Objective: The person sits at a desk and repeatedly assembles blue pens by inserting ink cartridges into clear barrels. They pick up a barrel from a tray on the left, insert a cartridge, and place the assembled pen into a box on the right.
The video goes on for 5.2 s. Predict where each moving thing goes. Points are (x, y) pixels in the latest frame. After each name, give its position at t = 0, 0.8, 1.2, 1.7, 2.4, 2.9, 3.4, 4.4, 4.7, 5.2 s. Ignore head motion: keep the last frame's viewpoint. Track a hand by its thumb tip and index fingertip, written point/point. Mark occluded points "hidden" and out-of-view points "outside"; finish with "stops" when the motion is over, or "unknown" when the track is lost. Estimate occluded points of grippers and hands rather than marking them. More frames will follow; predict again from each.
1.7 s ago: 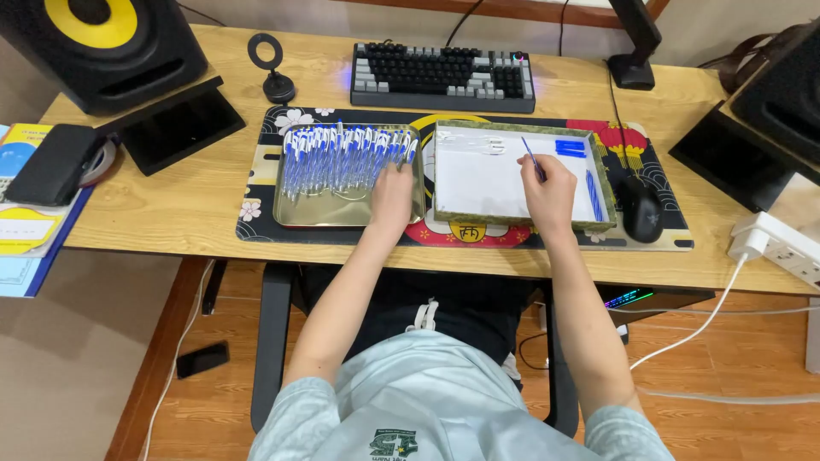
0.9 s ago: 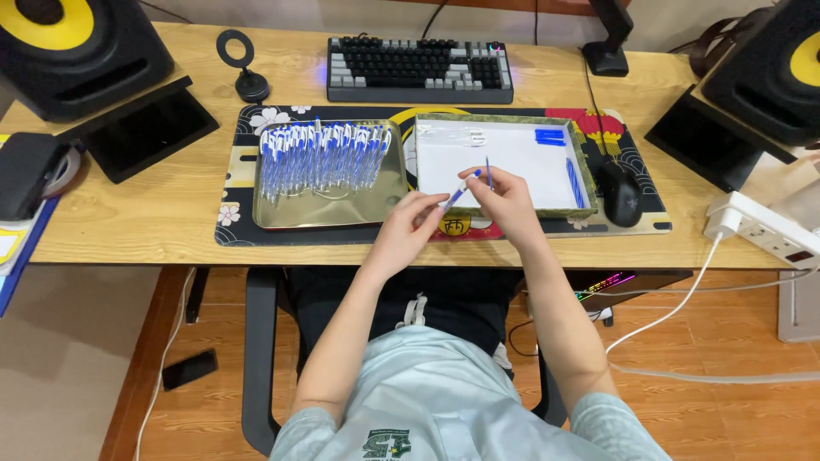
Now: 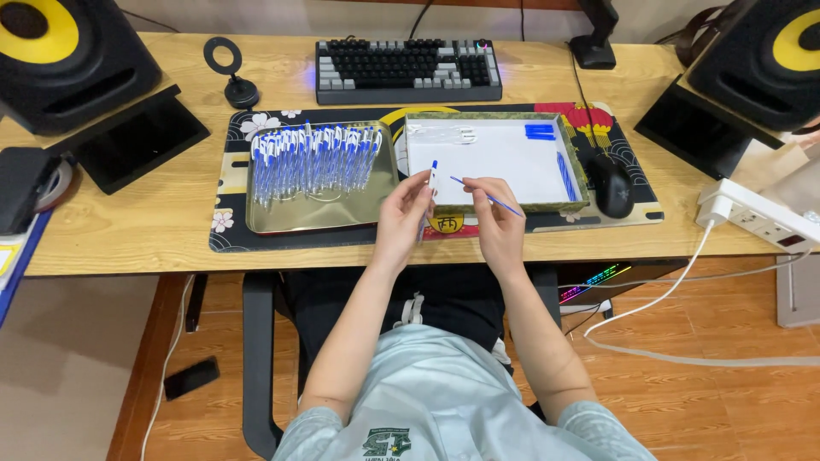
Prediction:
blue ink refill: (488, 197) (461, 218) (458, 224) (463, 225) (479, 202) (487, 199) (517, 182) (529, 136) (531, 129) (538, 118)
clear pen barrel with white clip: (428, 202) (428, 190) (427, 191) (430, 192) (443, 209) (442, 210) (447, 209) (440, 227) stops
blue pen plunger: (434, 164) (408, 168) (405, 167) (409, 167) (431, 179) (458, 192) (469, 187) (537, 131) stops
left hand: (427, 188)/(430, 173) (425, 186)/(421, 173) (422, 186)/(416, 172) (425, 190)/(419, 174) (442, 203)/(436, 185) (456, 213)/(445, 198) (458, 215)/(452, 198) (447, 218)/(445, 200) (450, 220)/(448, 202) (450, 222)/(446, 191)
right hand: (476, 188)/(461, 178) (446, 207)/(437, 197) (442, 210)/(433, 199) (444, 208)/(437, 198) (458, 198)/(446, 194) (454, 197)/(449, 188) (472, 182)/(465, 177) (536, 131)/(537, 126) (535, 134)/(537, 130) (523, 125)/(525, 120)

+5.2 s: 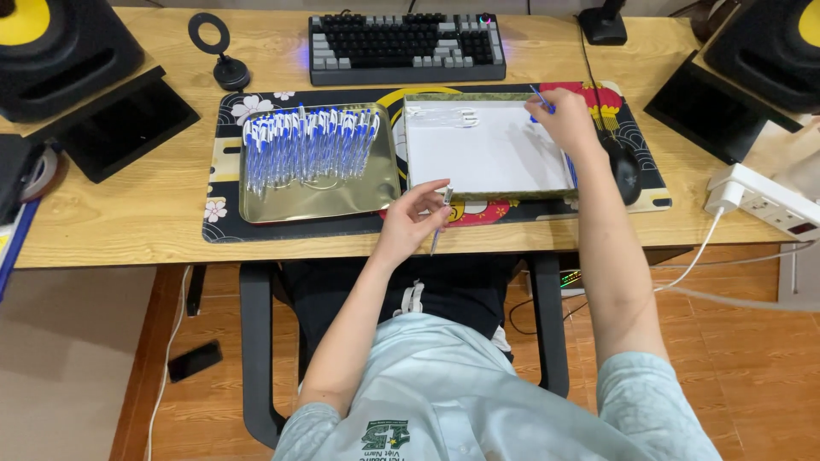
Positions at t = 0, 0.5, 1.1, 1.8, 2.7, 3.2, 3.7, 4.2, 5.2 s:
blue ink refill: (543, 100) (479, 217) (507, 199) (542, 104) (497, 85) (436, 130) (433, 115) (447, 132) (433, 166)
clear pen barrel with white clip: (441, 220) (436, 233) (465, 184) (485, 70) (464, 91) (422, 140) (418, 129) (434, 134) (434, 134)
blue ink refill: hidden hidden (438, 195) (441, 171) (420, 161) (420, 162) (421, 160) (420, 168) (415, 157)
left hand: (449, 213)/(446, 180) (438, 208)/(432, 179) (432, 202)/(431, 189) (434, 203)/(436, 195) (422, 194)/(422, 186) (422, 194)/(423, 186) (422, 193)/(422, 186) (422, 194)/(420, 191) (417, 190)/(416, 187)
right hand: (527, 108)/(530, 103) (451, 209)/(445, 203) (458, 189)/(458, 177) (479, 82)/(471, 75) (468, 92)/(461, 84) (435, 142)/(436, 136) (434, 131)/(441, 125) (421, 147)/(413, 150) (427, 188)/(431, 186)

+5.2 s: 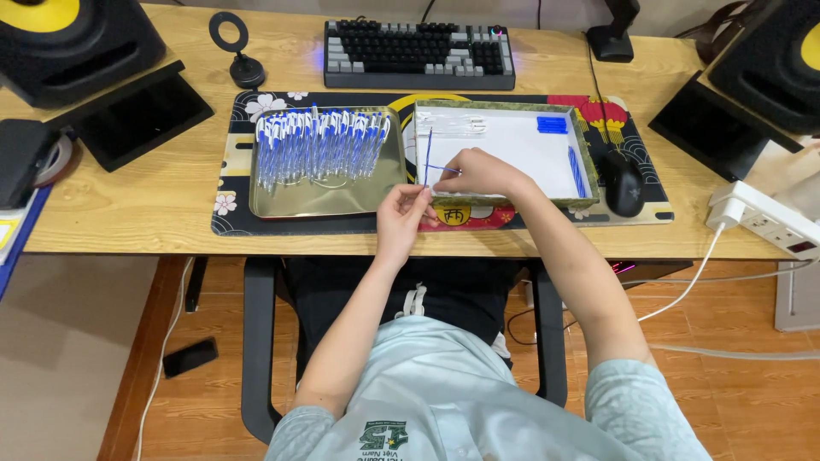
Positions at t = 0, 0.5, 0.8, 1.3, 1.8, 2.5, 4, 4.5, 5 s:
blue ink refill: (443, 169) (441, 162) (453, 157) (572, 111) (562, 138) (453, 192) (445, 224) (437, 232) (445, 225)
blue ink refill: (428, 158) (433, 162) (440, 171) (576, 138) (572, 171) stops
black computer mouse: (621, 184) (621, 184) (621, 184) (621, 184) (621, 184) (621, 184) (604, 164) (603, 161) (621, 182)
left hand: (426, 192)/(426, 189) (432, 193)/(435, 189) (432, 195)/(436, 188) (431, 196)/(434, 184) (432, 195)/(435, 185) (441, 201)/(444, 192) (427, 197)/(430, 214) (424, 197)/(430, 218) (440, 206)/(434, 218)
right hand: (437, 190)/(440, 188) (442, 172)/(427, 169) (436, 173)/(429, 170) (558, 136)/(562, 128) (560, 159)/(570, 149) (460, 199)/(444, 195) (597, 166)/(606, 149) (598, 167)/(610, 149) (604, 163)/(591, 159)

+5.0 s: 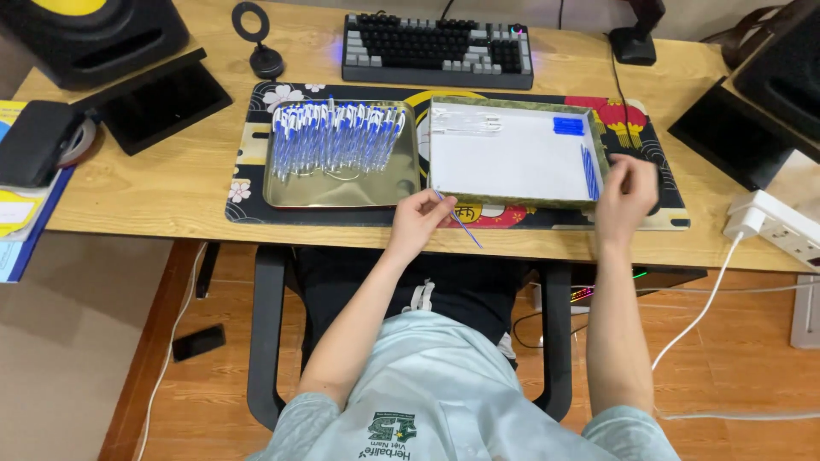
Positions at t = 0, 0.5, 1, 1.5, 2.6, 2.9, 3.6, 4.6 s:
blue ink refill: (459, 220) (452, 200) (453, 201) (457, 200) (489, 206) (494, 207) (505, 202) (494, 204)
clear pen barrel with white clip: hidden (392, 142) (391, 130) (389, 125) (424, 178) (431, 190) (451, 211) (452, 210)
blue pen plunger: hidden hidden hidden hidden (432, 149) (447, 167) (450, 173) (448, 173)
left hand: (454, 200)/(448, 213) (451, 186)/(455, 189) (400, 161)/(398, 151) (390, 147)/(387, 135) (420, 177)/(428, 173) (443, 194)/(432, 182) (461, 199)/(455, 181) (456, 198)/(447, 178)
right hand: (624, 163)/(610, 159) (461, 222)/(457, 220) (459, 228)/(454, 219) (460, 227)/(455, 217) (477, 218)/(473, 210) (481, 216)/(476, 209) (483, 199)/(484, 198) (466, 201)/(462, 197)

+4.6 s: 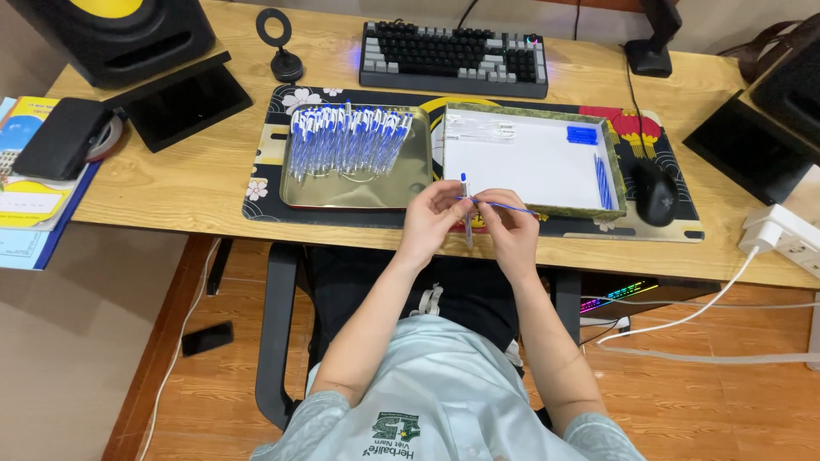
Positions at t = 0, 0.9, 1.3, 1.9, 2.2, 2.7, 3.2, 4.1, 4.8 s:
blue ink refill: (509, 207) (515, 197) (523, 191) (540, 187) (579, 168) (650, 95) (598, 113) (601, 109) (664, 141)
blue pen plunger: (463, 177) (487, 196) (489, 195) (498, 191) (527, 169) (610, 107) (592, 123) (588, 130) (579, 130)
left hand: (470, 201)/(462, 182) (483, 218)/(482, 201) (483, 218)/(480, 198) (485, 217)/(484, 198) (479, 215)/(483, 202) (474, 210)/(483, 201) (474, 209)/(485, 201) (475, 210)/(483, 200) (469, 205)/(473, 189)
right hand: (481, 204)/(477, 200) (482, 198)/(483, 191) (489, 195)/(487, 189) (510, 184)/(500, 179) (544, 161)/(535, 155) (617, 94)/(615, 91) (597, 120)/(594, 121) (597, 110)/(601, 111) (658, 135)/(642, 134)

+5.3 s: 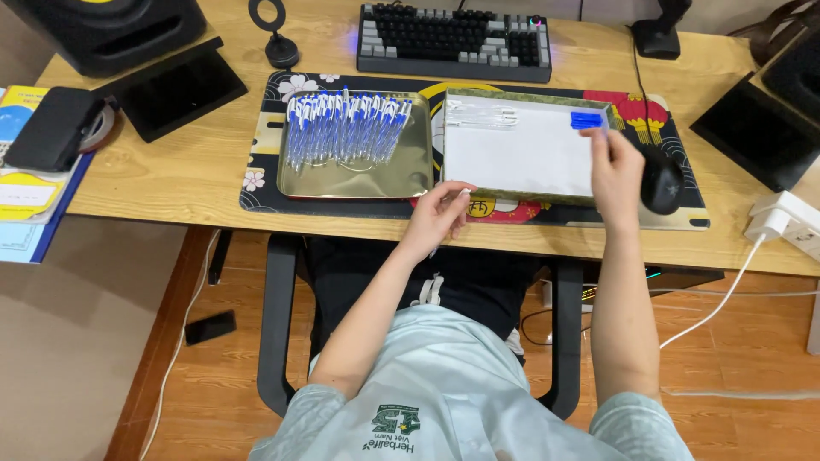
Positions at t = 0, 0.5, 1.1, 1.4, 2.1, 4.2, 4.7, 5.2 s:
blue ink refill: (605, 129) (503, 195) (490, 187) (490, 186) (491, 188) (402, 153) (405, 160) (422, 144)
clear pen barrel with white clip: (452, 211) (439, 228) (437, 231) (437, 229) (439, 230) (398, 181) (397, 191) (402, 185)
black computer mouse: (659, 181) (659, 181) (659, 181) (646, 165) (651, 163) (587, 5) stops
left hand: (466, 197)/(474, 189) (467, 196)/(480, 199) (470, 199)/(479, 206) (470, 197)/(480, 206) (470, 199)/(478, 209) (392, 158)/(408, 173) (393, 166)/(408, 181) (407, 157)/(419, 168)
right hand: (598, 132)/(582, 131) (495, 194)/(485, 190) (654, 145)/(657, 142) (630, 169)/(660, 146) (645, 167)/(654, 146) unknown

